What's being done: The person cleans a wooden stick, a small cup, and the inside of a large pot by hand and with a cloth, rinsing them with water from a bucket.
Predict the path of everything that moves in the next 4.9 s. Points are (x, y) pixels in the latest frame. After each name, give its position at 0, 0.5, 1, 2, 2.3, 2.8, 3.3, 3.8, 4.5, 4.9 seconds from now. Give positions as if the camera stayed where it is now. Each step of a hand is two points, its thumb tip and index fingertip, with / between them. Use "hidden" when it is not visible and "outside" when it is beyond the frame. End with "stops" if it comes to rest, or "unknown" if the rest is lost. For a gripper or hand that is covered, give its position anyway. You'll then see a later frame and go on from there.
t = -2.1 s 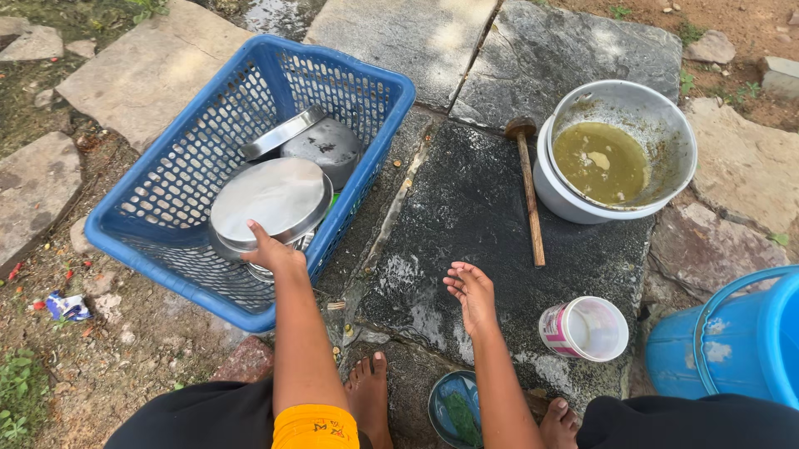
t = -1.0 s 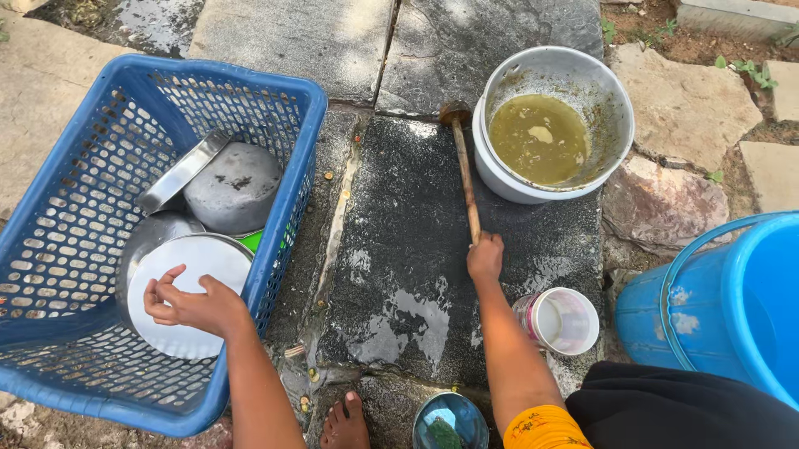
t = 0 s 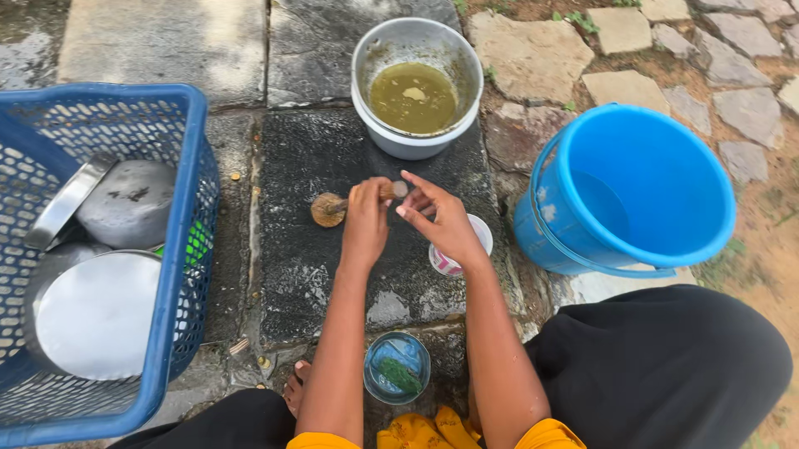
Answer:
wooden stick with round head: (362, 198) (368, 205) (388, 201) (395, 195) (389, 206) (370, 222) (360, 215) (375, 212) (390, 212) (287, 273)
white and pink plastic cup: (464, 246) (456, 218) (635, 144) (577, 213) (644, 167) (477, 223) (446, 222) stops
left hand: (390, 203)/(388, 178) (357, 184)/(355, 178) (364, 189)/(363, 184) (372, 188)/(371, 184) (374, 189)/(373, 184) (366, 197)/(365, 193) (367, 200)/(368, 195) (388, 197)/(386, 190) (406, 212)/(399, 225) (359, 254)/(364, 259)
right hand: (406, 213)/(409, 182) (461, 223)/(462, 209) (643, 157)/(641, 142) (579, 225)/(572, 218) (651, 181)/(647, 166) (496, 225)/(495, 214) (460, 256)/(458, 254) (439, 180)/(459, 190) (448, 226)/(444, 237) (452, 243)/(454, 243)

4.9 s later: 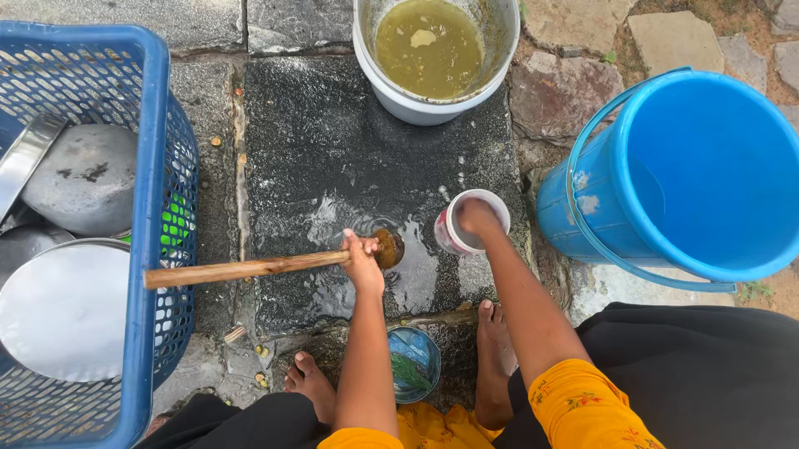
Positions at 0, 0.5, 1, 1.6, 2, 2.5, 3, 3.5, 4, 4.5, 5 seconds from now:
wooden stick with round head: (275, 264) (278, 224) (324, 178) (396, 144) (376, 163) (310, 158) (260, 186) (263, 172) (276, 183) (280, 225) (269, 192)
left hand: (357, 230)/(363, 234) (344, 203)/(364, 219) (397, 212)/(394, 233) (426, 215)/(417, 224) (413, 201)/(405, 227) (384, 200)/(384, 229) (367, 197)/(371, 227) (364, 204)/(366, 221) (365, 204)/(369, 218) (355, 209)/(369, 229) (359, 204)/(366, 223)
right hand: (460, 211)/(462, 210) (431, 202)/(417, 204) (426, 230)/(415, 245) (420, 225)/(401, 243) (422, 227)/(408, 224) (415, 231)/(399, 231) (406, 236)/(416, 223) (396, 238)/(392, 231) (467, 209)/(475, 209) (403, 243)/(400, 230) (402, 243)/(412, 222)

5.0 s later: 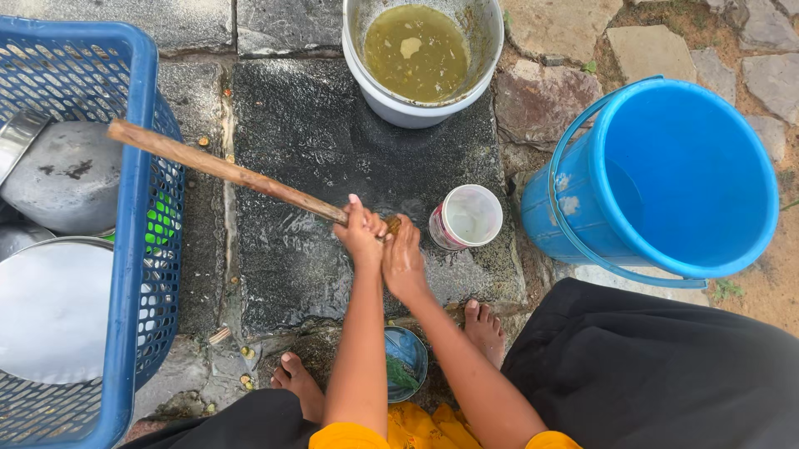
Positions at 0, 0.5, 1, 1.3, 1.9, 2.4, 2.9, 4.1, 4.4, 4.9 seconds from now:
wooden stick with round head: (260, 183) (265, 166) (275, 187) (273, 204) (286, 160) (320, 139) (302, 162) (309, 211) (323, 170) (308, 182)
left hand: (349, 198)/(357, 217) (354, 186)/(365, 212) (348, 195)/(356, 223) (346, 197)/(357, 220) (379, 189)/(383, 211) (404, 189)/(403, 201) (393, 186)/(393, 214) (370, 203)/(385, 218) (391, 191)/(394, 214) (326, 168)/(334, 182)
right hand: (392, 236)/(402, 216) (395, 223)/(396, 207) (462, 206)/(468, 205) (403, 235)/(392, 227) (410, 232)/(410, 218) (419, 227)/(402, 225) (431, 213)/(412, 209) (407, 238)/(394, 228) (425, 217)/(417, 228) (398, 240)/(400, 220)

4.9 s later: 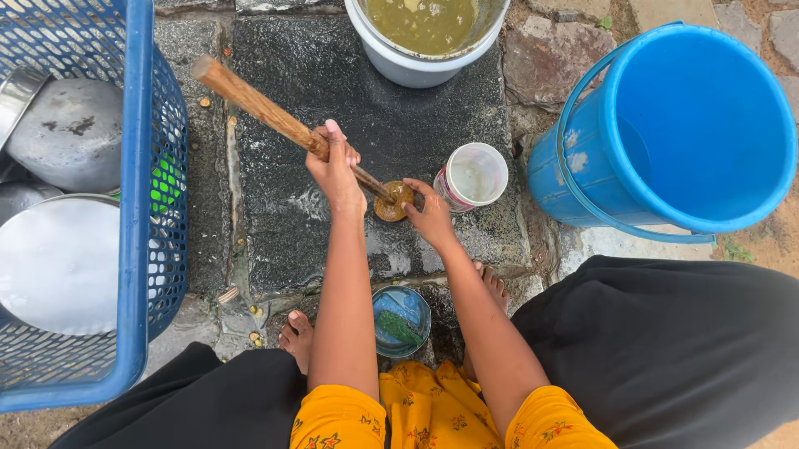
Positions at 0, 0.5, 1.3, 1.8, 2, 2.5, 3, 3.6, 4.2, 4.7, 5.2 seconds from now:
wooden stick with round head: (312, 142) (362, 158) (316, 204) (257, 190) (249, 174) (260, 169) (250, 148) (246, 142) (303, 108) (259, 113) (249, 91)
green scrubbing cloth: (398, 327) (398, 327) (391, 363) (396, 292) (431, 277) (396, 238) (397, 241) (419, 240) (458, 208) (438, 204) (430, 213)
left hand: (329, 125)/(338, 140) (381, 147)/(382, 155) (370, 188)/(375, 198) (315, 176)/(336, 195) (308, 159)/(332, 180) (306, 154)/(329, 175) (322, 142)/(340, 168) (332, 143)/(343, 165) (363, 136)/(381, 170) (352, 139)/(365, 159) (349, 133)/(358, 154)
right hand: (402, 204)/(404, 184) (397, 301)/(400, 297) (390, 345)/(400, 328) (417, 282)/(408, 271) (468, 242)/(437, 217) (410, 227)/(410, 174) (416, 207)/(425, 188) (405, 204)/(411, 187) (446, 190)/(447, 168) (448, 185)/(443, 158) (429, 189)/(428, 177)

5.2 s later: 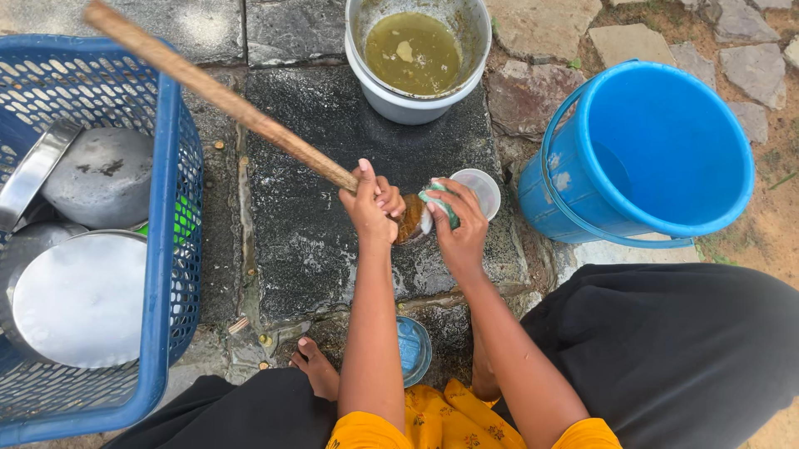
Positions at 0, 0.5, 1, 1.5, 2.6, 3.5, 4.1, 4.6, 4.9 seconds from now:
wooden stick with round head: (275, 132) (261, 139) (325, 124) (314, 128) (320, 162) (324, 202) (250, 210) (304, 120) (268, 171)
green scrubbing cloth: (438, 203) (434, 205) (442, 203) (441, 209) (455, 204) (454, 225) (416, 224) (461, 197) (441, 226)
left hand: (359, 163)/(367, 182) (351, 162)/(362, 184) (397, 164)/(400, 179) (383, 167)/(384, 186) (367, 168)/(380, 195) (346, 176)/(367, 195) (323, 179)/(345, 198) (388, 159)/(395, 183) (350, 174)/(370, 200)
right hand: (431, 207)/(430, 196) (433, 203)/(429, 194) (443, 196)/(438, 193) (432, 206)/(433, 196) (458, 195)/(447, 181) (449, 219)/(465, 199) (416, 231)/(410, 214) (441, 196)/(445, 184) (428, 219)/(433, 206)

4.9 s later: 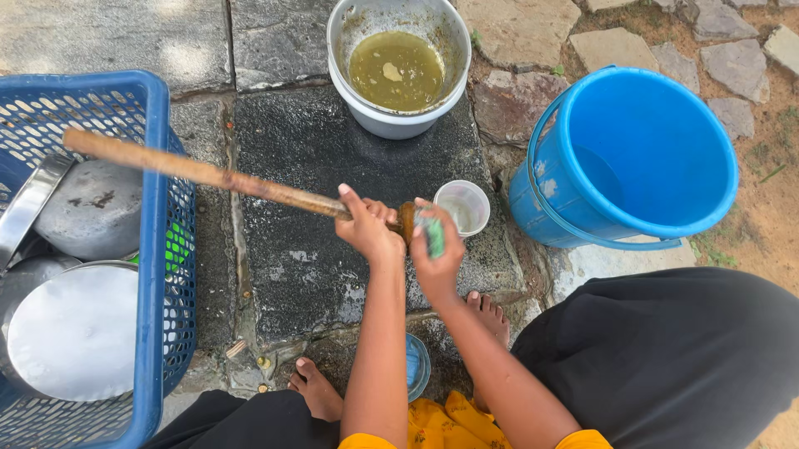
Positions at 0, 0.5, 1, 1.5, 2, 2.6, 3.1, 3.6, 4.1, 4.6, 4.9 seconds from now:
wooden stick with round head: (256, 187) (309, 175) (354, 205) (349, 187) (321, 216) (334, 205) (372, 200) (353, 218) (353, 214) (375, 221) (350, 217)
green scrubbing cloth: (429, 233) (423, 219) (415, 221) (370, 188) (337, 223) (345, 220) (340, 205) (352, 221) (353, 216) (367, 212) (362, 220)
left hand: (337, 186)/(360, 210) (366, 191)/(375, 212) (363, 184)/(364, 198) (326, 138)/(338, 139) (297, 139)/(298, 120) (316, 140)/(318, 108) (330, 136)/(345, 116) (341, 180)/(340, 97) (356, 149)/(362, 129) (358, 148)/(371, 127) (350, 152)/(354, 123)
right hand: (416, 227)/(421, 214) (411, 223)/(417, 206) (406, 221)/(404, 211) (400, 162)/(364, 150) (349, 213)/(330, 214) (351, 209)/(332, 205) (341, 191)/(318, 189) (358, 209)/(344, 218) (355, 201)/(338, 210) (358, 192)/(340, 197) (359, 206)/(344, 213)

